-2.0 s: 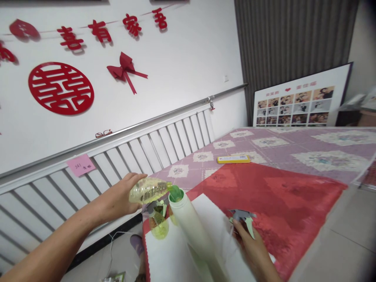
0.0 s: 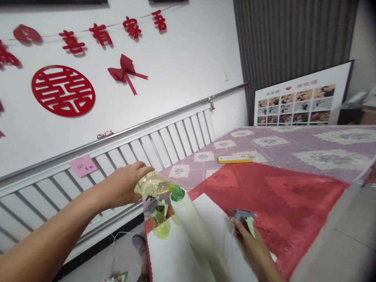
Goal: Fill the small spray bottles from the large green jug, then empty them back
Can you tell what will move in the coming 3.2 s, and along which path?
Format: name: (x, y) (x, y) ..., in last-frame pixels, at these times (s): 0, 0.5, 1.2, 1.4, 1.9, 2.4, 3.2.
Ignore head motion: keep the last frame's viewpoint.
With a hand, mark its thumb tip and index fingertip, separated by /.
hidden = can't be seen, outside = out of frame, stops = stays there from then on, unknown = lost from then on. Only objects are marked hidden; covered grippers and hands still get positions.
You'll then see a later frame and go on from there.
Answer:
translucent yellow ribbed spray bottle: (154, 185) (158, 182) (149, 194) (142, 214) outside outside outside
grey and green trigger spray head: (244, 217) (246, 217) (249, 217) (259, 219) (248, 230) (225, 254) (174, 267)
left hand: (141, 193)/(156, 171) (141, 181)/(165, 169) (142, 205)/(146, 180) (143, 228)/(135, 204) outside/(170, 272) unknown
right hand: (234, 218)/(234, 217) (234, 218)/(234, 218) (238, 219)/(238, 216) (246, 219)/(247, 216) unknown

